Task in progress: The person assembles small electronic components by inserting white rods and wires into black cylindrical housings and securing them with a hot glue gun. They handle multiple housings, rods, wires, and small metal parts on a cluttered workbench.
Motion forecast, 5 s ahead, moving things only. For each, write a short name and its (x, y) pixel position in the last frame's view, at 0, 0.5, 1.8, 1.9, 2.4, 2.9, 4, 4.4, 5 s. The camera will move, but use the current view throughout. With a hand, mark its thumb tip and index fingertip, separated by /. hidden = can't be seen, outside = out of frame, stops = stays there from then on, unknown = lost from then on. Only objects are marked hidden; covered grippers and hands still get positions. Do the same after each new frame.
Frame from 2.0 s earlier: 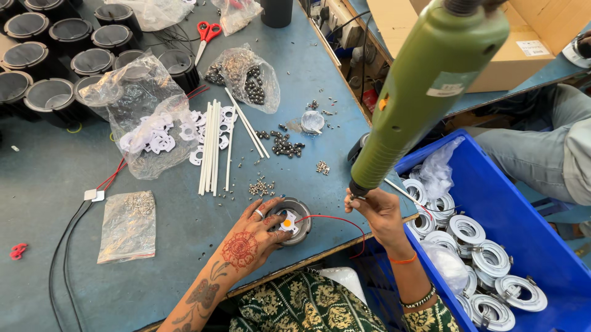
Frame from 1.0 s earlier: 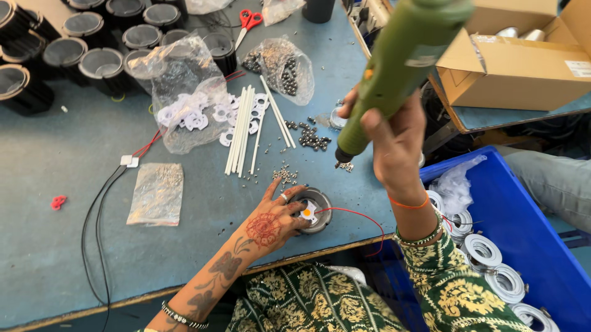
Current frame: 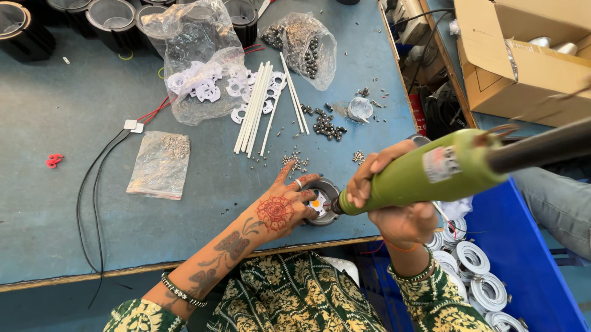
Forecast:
green electric screwdriver: (420, 175) (405, 180) (464, 157) (466, 154) (470, 138) (462, 141) (462, 143) (463, 141) (390, 148)
left hand: (297, 218)/(311, 217) (297, 220)/(312, 218) (252, 171)/(255, 165) (262, 172)/(261, 165) (250, 144)/(249, 139) (261, 140)/(259, 135) (289, 197)/(300, 207) (287, 195)/(302, 205) (320, 229)/(294, 173)
right hand: (425, 207)/(383, 168) (406, 210)/(369, 175) (484, 187)/(421, 153) (480, 185)/(418, 152) (467, 172)/(411, 135) (457, 178)/(393, 145) (495, 187)/(398, 140) (498, 184)/(399, 145) (401, 175)/(361, 142)

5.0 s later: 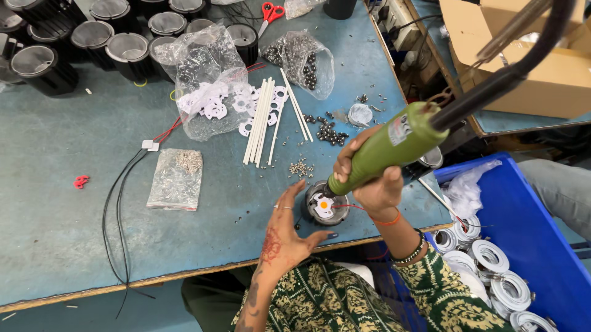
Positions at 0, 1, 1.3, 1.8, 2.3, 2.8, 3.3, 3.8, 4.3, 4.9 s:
green electric screwdriver: (386, 149) (395, 125) (572, 31) stops
black finned lamp housing with LED: (326, 204) (323, 197) (324, 199) (326, 202) (326, 202) (315, 208) (302, 220) (299, 220) (306, 221) (297, 228)
black wire: hidden hidden (284, 236) (249, 288) (365, 171) (360, 169) (307, 195) (265, 216) (230, 232) (256, 247)
left hand: (329, 234)/(300, 181) (318, 222)/(295, 180) (272, 267)/(268, 248) (231, 297)/(232, 293) (295, 251)/(275, 210) (325, 227)/(304, 187) (306, 250)/(288, 203) (273, 212)/(273, 214) (228, 233)/(223, 228) (230, 247)/(217, 225)
right hand: (398, 174)/(360, 147) (408, 147)/(368, 113) (320, 225)/(308, 222) (282, 275)/(264, 273) (337, 212)/(332, 204) (325, 216)/(317, 211) (309, 216)/(311, 184) (310, 217)/(304, 185) (301, 244)/(304, 193) (289, 255)/(287, 204)

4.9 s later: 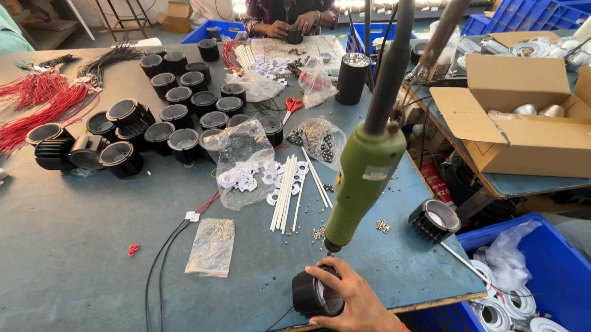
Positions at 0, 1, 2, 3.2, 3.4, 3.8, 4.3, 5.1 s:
black finned lamp housing with LED: (317, 292) (310, 292) (305, 300) (318, 287) (316, 282) (310, 290) (308, 290) (309, 280)
red wire: hidden hidden (383, 310) (376, 254) (368, 258) (382, 306) (372, 311) (376, 294)
black wire: (279, 319) (281, 302) hidden hidden hidden hidden hidden (285, 316)
left hand: (254, 318)/(242, 295) (268, 311)/(272, 299) (301, 324)/(293, 279) (303, 318)/(311, 264) (301, 313)/(308, 263) (301, 314)/(304, 269) (301, 311)/(297, 267) (282, 295)/(285, 277)
right hand: (311, 323)/(308, 269) (307, 323)/(309, 261) (459, 326)/(451, 316) (430, 232)/(421, 229) (404, 241)/(403, 235) (322, 296)/(322, 293) (311, 300)/(315, 300) (315, 290)/(312, 285)

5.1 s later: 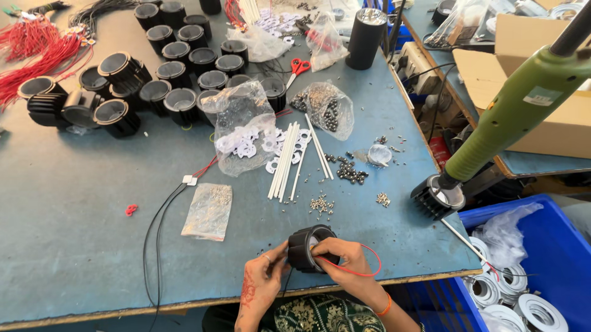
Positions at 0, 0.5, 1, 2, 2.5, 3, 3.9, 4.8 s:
black finned lamp housing with LED: (311, 249) (312, 249) (311, 252) (309, 266) (310, 270) (314, 266) (328, 266) (325, 257)
red wire: (379, 267) (383, 250) (379, 254) (232, 301) (265, 284) stops
left hand: (284, 261)/(288, 244) (290, 264)/(291, 238) (286, 257)/(292, 247) outside (314, 298)/(296, 249) (309, 293)/(312, 262) (327, 294)/(327, 286) (319, 284)/(317, 234)
right hand: (317, 259)/(314, 254) (321, 249)/(317, 248) (315, 250)/(320, 245) (337, 279)/(326, 270) (340, 285)/(321, 269) (326, 274)/(321, 270) (336, 266)/(341, 246) (329, 268)/(338, 235)

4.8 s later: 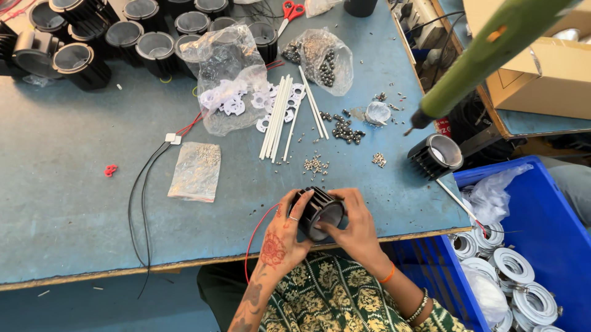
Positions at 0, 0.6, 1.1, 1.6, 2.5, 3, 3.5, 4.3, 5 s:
black finned lamp housing with LED: (317, 214) (313, 217) (311, 219) (304, 230) (281, 213) (283, 214) (299, 196) (315, 206) (305, 213)
red wire: (251, 240) (251, 240) (251, 240) (263, 168) (278, 251) (307, 272) (299, 237) (303, 210) (284, 217)
black wire: hidden (280, 231) (280, 212) (294, 208) hidden hidden hidden (255, 175) (233, 172)
left hand: (310, 240)/(309, 191) (289, 231)/(283, 214) (272, 214)/(280, 209) (291, 195)/(297, 199) (309, 224)/(310, 219) (298, 242)/(276, 196) (316, 211)/(306, 179) (302, 206)/(318, 179) (283, 193)/(293, 173)
right hand: (320, 224)/(330, 191) (314, 228)/(323, 197) (333, 228)/(324, 206) (318, 235)/(319, 221) (312, 230)/(305, 220) (307, 224)/(303, 219) (311, 212)/(314, 207) (318, 129)/(321, 126) (317, 115)/(320, 115)

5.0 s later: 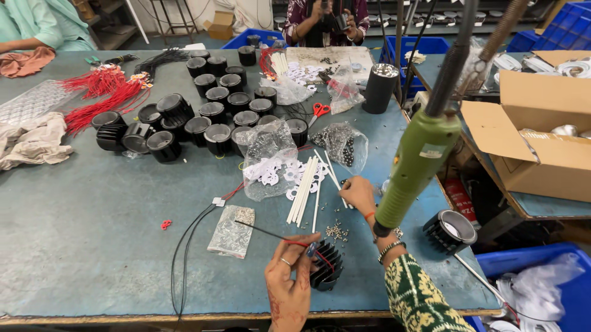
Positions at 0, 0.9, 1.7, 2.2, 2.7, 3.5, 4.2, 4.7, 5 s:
white sleeve rod: (336, 184) (403, 77) (300, 76) (362, 121) (343, 159) (335, 225) (322, 234) (319, 237) (316, 237)
red wire: (305, 245) (321, 242) (327, 241) (328, 252) hidden hidden hidden hidden hidden
black wire: (268, 232) (309, 206) (325, 217) (333, 234) (339, 246) (362, 185) (322, 202) (320, 203) (330, 201)
left hand: (307, 253)/(316, 236) (313, 228)/(319, 216) (321, 227)/(328, 207) (329, 227)/(305, 207) (333, 261)/(339, 254) (318, 286)/(309, 242) (332, 287)/(315, 229) (317, 231)/(320, 219) (309, 231)/(315, 220)
right hand: (341, 191)/(343, 191) (355, 136)/(347, 130) (321, 179)/(315, 167) (335, 216)/(334, 206) (342, 237)/(343, 228) (333, 272)/(330, 266) (334, 273)/(330, 268) (332, 276)/(329, 270) (330, 272)/(335, 266)

